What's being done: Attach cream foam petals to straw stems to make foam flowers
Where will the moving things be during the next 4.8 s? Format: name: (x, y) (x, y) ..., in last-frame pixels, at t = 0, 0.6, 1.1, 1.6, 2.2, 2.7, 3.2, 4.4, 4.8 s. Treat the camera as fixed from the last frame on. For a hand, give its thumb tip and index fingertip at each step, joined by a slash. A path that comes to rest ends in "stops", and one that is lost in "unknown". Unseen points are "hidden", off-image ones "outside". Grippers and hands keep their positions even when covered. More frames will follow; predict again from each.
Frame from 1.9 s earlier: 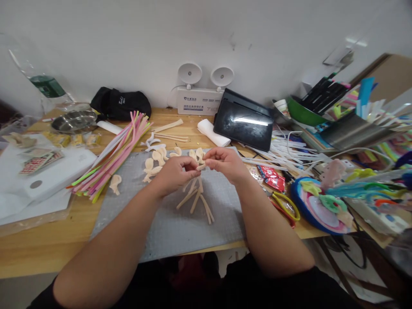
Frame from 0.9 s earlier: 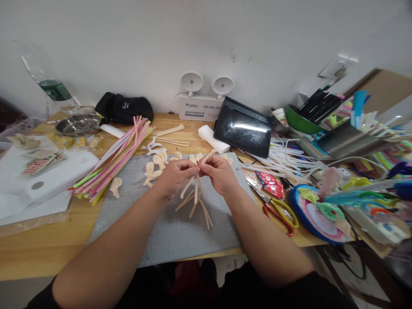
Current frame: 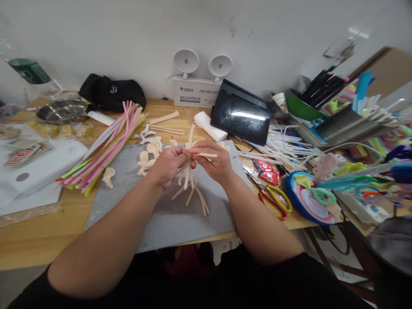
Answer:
bunch of cream pipe cleaners: (190, 159) (190, 164) (190, 169) (190, 169) (194, 160) (188, 172) (202, 164) (207, 176) (196, 179)
left hand: (194, 154)/(191, 159) (194, 162)/(193, 165) (193, 167)/(191, 170) (194, 162)/(193, 166) (192, 164)/(190, 168) (193, 171)/(189, 174) (197, 173)/(198, 176) (203, 181)/(202, 183) (201, 181)/(198, 184)
right hand: (197, 156)/(190, 155) (198, 160)/(191, 161) (198, 165)/(192, 166) (199, 162)/(193, 165) (196, 162)/(196, 166) (195, 168)/(195, 171) (205, 168)/(206, 174) (207, 178)/(209, 184) (214, 175)/(206, 173)

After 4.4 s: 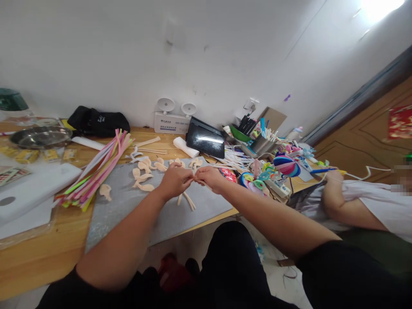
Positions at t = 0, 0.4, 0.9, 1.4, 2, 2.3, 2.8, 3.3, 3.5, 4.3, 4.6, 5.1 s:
bunch of cream pipe cleaners: (194, 176) (189, 175) (186, 174) (183, 165) (178, 169) (188, 166) (187, 175) (185, 151) (180, 150) (177, 157) stops
left hand: (192, 179)/(191, 181) (193, 175)/(190, 179) (191, 174)/(188, 178) (185, 165)/(184, 169) (181, 161)/(180, 164) (192, 169)/(189, 173) (192, 180)/(189, 183) (160, 150)/(157, 149) (174, 158)/(173, 156) (177, 161)/(174, 162) stops
right hand: (193, 177)/(196, 181) (200, 170)/(194, 171) (191, 172)/(192, 174) (184, 165)/(186, 168) (183, 172)/(179, 166) (190, 163)/(188, 167) (193, 176)/(197, 181) (185, 156)/(185, 160) (181, 152)/(180, 155) (178, 162)/(178, 167) (177, 164)/(178, 170) (176, 165)/(177, 171)

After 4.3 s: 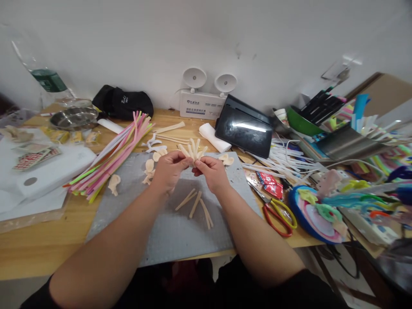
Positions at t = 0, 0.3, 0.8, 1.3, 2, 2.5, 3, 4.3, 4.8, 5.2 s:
bunch of cream pipe cleaners: (194, 154) (193, 154) (192, 156) (191, 157) (193, 158) (199, 165) (193, 162) (190, 159) stops
left hand: (193, 160)/(190, 161) (193, 159)/(191, 160) (192, 161)/(189, 165) (190, 162)/(187, 167) (195, 165)/(192, 167) (198, 173)/(195, 178) (192, 161)/(187, 169) (186, 158)/(182, 163) (189, 156)/(187, 156) (187, 153)/(186, 155)
right hand: (195, 161)/(194, 168) (193, 163)/(194, 171) (192, 166)/(192, 173) (192, 164)/(192, 171) (191, 167)/(196, 170) (193, 172)/(190, 157) (198, 161)/(197, 159) stops

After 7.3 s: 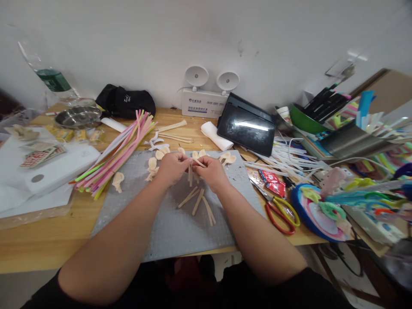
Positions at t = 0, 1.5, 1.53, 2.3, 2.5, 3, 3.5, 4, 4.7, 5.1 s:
right hand: (193, 166)/(193, 167) (195, 167)/(197, 163) (195, 166)/(197, 163) (191, 167)/(194, 158) (195, 161)/(197, 160) (197, 160)/(201, 159) (198, 166)/(200, 167) (195, 165)/(193, 166) (190, 168)/(191, 171) (199, 158)/(196, 161)

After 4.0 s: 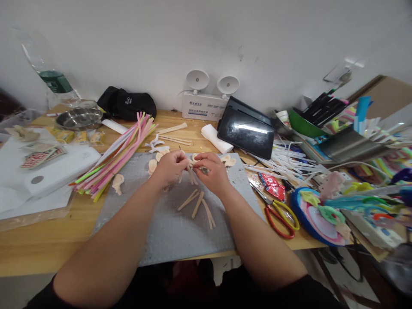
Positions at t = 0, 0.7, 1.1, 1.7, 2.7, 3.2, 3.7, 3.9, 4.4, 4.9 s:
left hand: (188, 162)/(187, 164) (190, 160)/(187, 165) (191, 162)/(189, 165) (191, 159)/(189, 163) (188, 154)/(186, 160) (191, 161)/(189, 166) (196, 163)/(193, 171) (200, 167)/(199, 175) stops
right hand: (195, 167)/(193, 169) (191, 171)/(191, 174) (200, 161)/(196, 164) (191, 170)/(196, 176) (187, 165)/(186, 174) (195, 166)/(198, 175) (201, 160)/(202, 160) (199, 163)/(200, 164) (198, 168)/(194, 166) (199, 167)/(197, 167)

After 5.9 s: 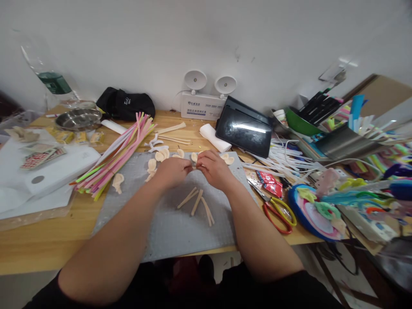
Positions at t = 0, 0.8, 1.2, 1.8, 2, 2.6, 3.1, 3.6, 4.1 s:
bunch of cream pipe cleaners: (194, 166) (196, 165) (203, 167) (194, 163) (197, 164) (202, 166) (196, 161) stops
left hand: (191, 169)/(191, 174) (192, 166)/(190, 173) (198, 168)/(196, 174) (193, 164)/(191, 171) (195, 169)/(193, 174) (200, 168)/(198, 174) (195, 161)/(194, 168) (196, 166)/(194, 172) (194, 167)/(193, 168)

